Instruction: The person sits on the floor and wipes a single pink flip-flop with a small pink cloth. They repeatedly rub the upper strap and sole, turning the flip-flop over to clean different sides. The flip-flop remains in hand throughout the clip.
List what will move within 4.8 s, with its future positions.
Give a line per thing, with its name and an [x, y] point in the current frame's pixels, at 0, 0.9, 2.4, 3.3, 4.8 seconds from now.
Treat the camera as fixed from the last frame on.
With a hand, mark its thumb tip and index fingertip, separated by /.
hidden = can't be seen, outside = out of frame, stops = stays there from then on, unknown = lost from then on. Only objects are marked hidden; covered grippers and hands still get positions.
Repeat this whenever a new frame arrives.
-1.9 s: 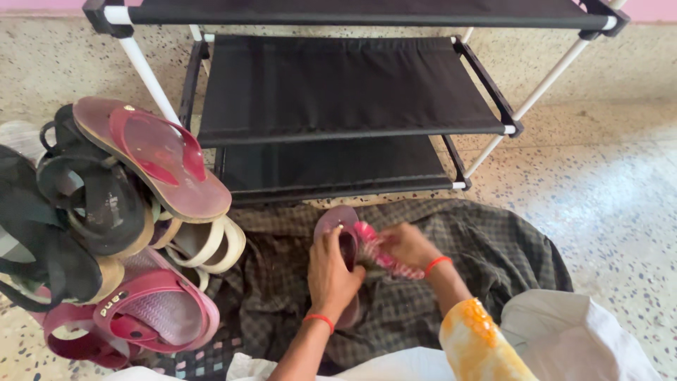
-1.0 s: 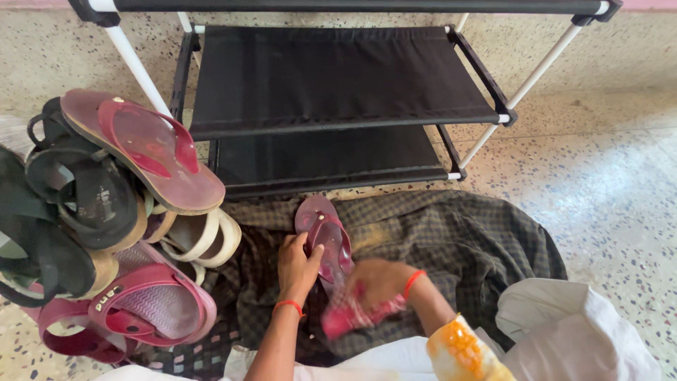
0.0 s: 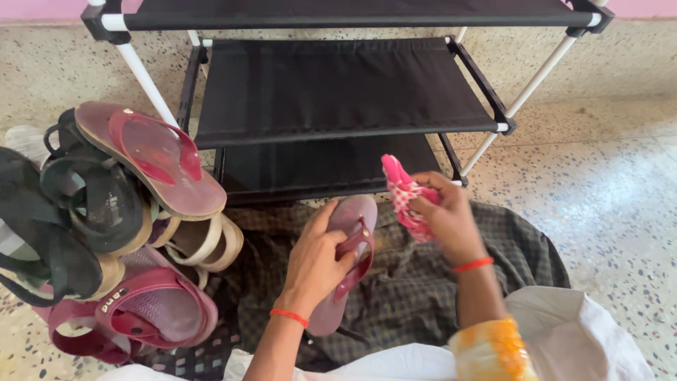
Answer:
small pink checkered cloth: [407, 199] [432, 215] [401, 214] [373, 227] [386, 223]
left hand: [352, 256]/[345, 247] [372, 288]/[345, 254] [369, 274]/[354, 252] [367, 282]/[352, 257] [374, 278]/[335, 236]
right hand: [411, 204]/[405, 189] [437, 221]/[440, 210] [405, 224]/[407, 200] [381, 234]/[372, 223] [398, 228]/[389, 217]

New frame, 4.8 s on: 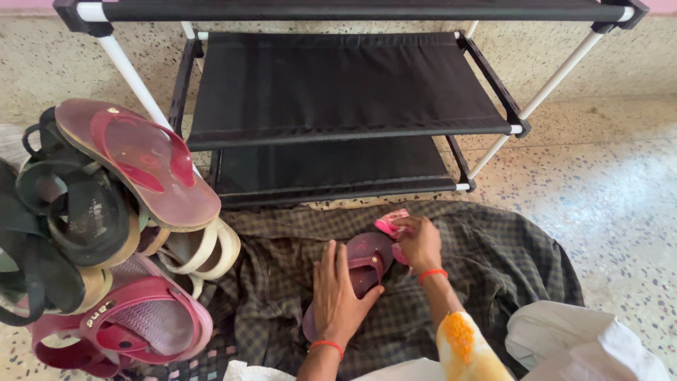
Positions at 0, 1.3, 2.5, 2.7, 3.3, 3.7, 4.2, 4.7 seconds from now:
maroon-pink flip-flop: [354, 277] [342, 282] [341, 279] [341, 278] [342, 280] [341, 279] [347, 285] [350, 285]
small pink checkered cloth: [392, 228] [373, 274] [335, 279] [325, 309] [331, 333] [320, 322] [346, 248] [342, 233]
left hand: [380, 288]/[340, 243] [333, 262]/[330, 249] [313, 249]/[329, 251] [306, 247]/[326, 249] [298, 247]/[327, 249] [295, 248]/[324, 251] [364, 301]/[337, 258] [362, 299]/[335, 255]
right hand: [405, 233]/[396, 221] [377, 278]/[371, 274] [341, 307]/[329, 278] [344, 342]/[317, 323] [352, 325]/[327, 316] [336, 332]/[316, 327] [361, 265]/[345, 239] [357, 247]/[343, 225]

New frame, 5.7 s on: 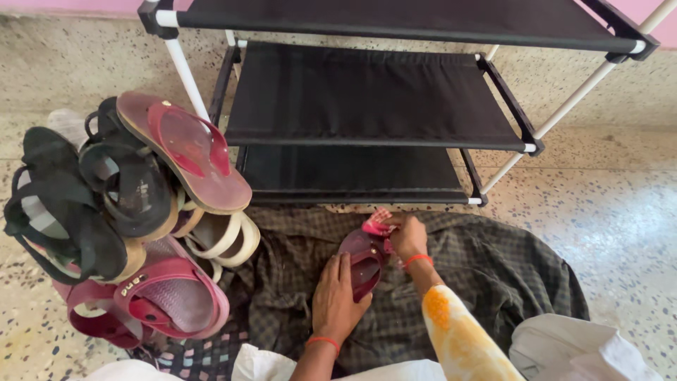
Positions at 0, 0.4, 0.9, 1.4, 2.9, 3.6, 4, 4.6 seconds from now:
maroon-pink flip-flop: [358, 273] [359, 278] [356, 275] [355, 275] [356, 276] [356, 274] [351, 271] [340, 277]
small pink checkered cloth: [379, 225] [355, 235] [389, 257] [371, 226] [348, 229] [357, 230] [342, 238] [369, 240]
left hand: [368, 295]/[345, 253] [366, 295]/[344, 253] [364, 294]/[342, 251] [367, 294]/[342, 252] [366, 292]/[337, 247] [366, 293]/[338, 246] [367, 294]/[337, 249] [363, 262]/[365, 260]
right hand: [396, 231]/[384, 219] [370, 242]/[359, 232] [394, 267]/[386, 255] [380, 239]/[376, 226] [367, 243]/[360, 235] [371, 242]/[363, 237] [352, 255]/[347, 245] [378, 250]/[375, 239]

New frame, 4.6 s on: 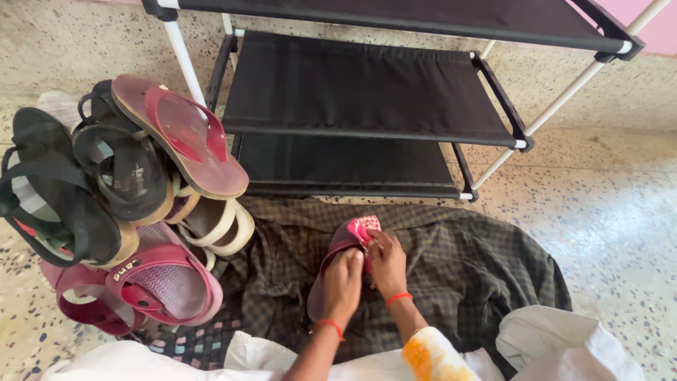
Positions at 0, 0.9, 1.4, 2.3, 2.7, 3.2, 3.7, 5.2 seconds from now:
maroon-pink flip-flop: [335, 267] [346, 265] [347, 269] [348, 269] [348, 267] [351, 270] [347, 268] [346, 262]
small pink checkered cloth: [364, 231] [396, 247] [371, 270] [370, 268] [383, 269] [361, 233] [383, 220] [375, 225]
left hand: [358, 252]/[360, 250] [360, 247]/[368, 247] [352, 243]/[358, 242] [346, 243]/[354, 240] [346, 242]/[355, 238] [361, 253]/[371, 248] [325, 239]/[324, 234] [333, 250]/[329, 248]
right hand: [372, 240]/[370, 230] [402, 236]/[400, 230] [367, 266]/[364, 257] [370, 266]/[371, 255] [384, 259]/[377, 255] [376, 252]/[363, 230] [399, 238]/[391, 219] [394, 244]/[382, 224]

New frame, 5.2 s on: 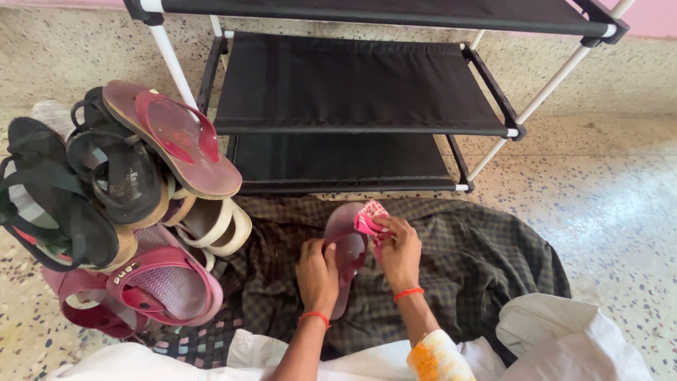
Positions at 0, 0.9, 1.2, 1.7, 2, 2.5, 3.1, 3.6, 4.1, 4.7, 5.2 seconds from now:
maroon-pink flip-flop: [344, 259] [335, 255] [341, 254] [338, 251] [337, 255] [335, 255] [337, 253] [337, 256] [377, 264] [376, 220] [390, 274]
small pink checkered cloth: [371, 221] [358, 292] [384, 228] [376, 233] [364, 229] [345, 255] [399, 241] [397, 237] [370, 208] [421, 249] [409, 213]
left hand: [330, 248]/[327, 245] [304, 237]/[321, 238] [362, 263]/[327, 227] [356, 249]/[324, 218] [343, 246]/[323, 220] [331, 246]/[319, 222] [342, 239]/[336, 229] [363, 245]/[343, 227] [343, 225]/[371, 227] [327, 202]/[373, 191] [348, 248]/[383, 243]
right hand: [390, 239]/[377, 220] [363, 283]/[346, 277] [393, 234]/[389, 217] [383, 237]/[381, 226] [372, 238]/[370, 218] [351, 260]/[346, 244] [402, 238]/[400, 221] [405, 234]/[403, 215] [385, 231]/[379, 195] [444, 265]/[424, 238] [436, 252]/[413, 212]

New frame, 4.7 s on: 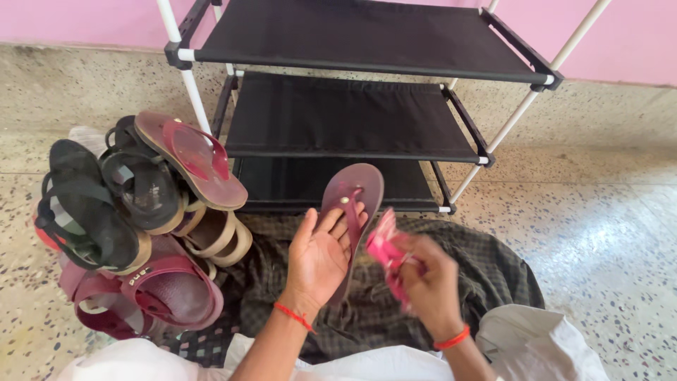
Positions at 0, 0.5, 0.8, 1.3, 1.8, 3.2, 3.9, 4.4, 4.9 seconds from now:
maroon-pink flip-flop: [349, 228] [362, 275] [360, 257] [348, 245] [328, 271] [341, 249] [356, 248] [355, 250] [349, 260]
small pink checkered cloth: [389, 254] [376, 222] [384, 217] [364, 250] [369, 232] [409, 235] [396, 234] [394, 231] [356, 220]
left hand: [309, 210]/[349, 204] [327, 252]/[357, 249] [327, 241]/[370, 238] [325, 235]/[349, 233] [355, 260]/[367, 259] [371, 272]/[383, 256] [337, 251]/[359, 252] [340, 249]/[328, 263] [354, 248]/[351, 230]
right hand: [408, 268]/[392, 244] [398, 255]/[379, 221] [399, 254]/[384, 218] [392, 271]/[373, 252] [388, 261]/[369, 234] [420, 240]/[417, 222] [405, 242]/[399, 217] [405, 243]/[399, 218] [378, 253]/[359, 222]

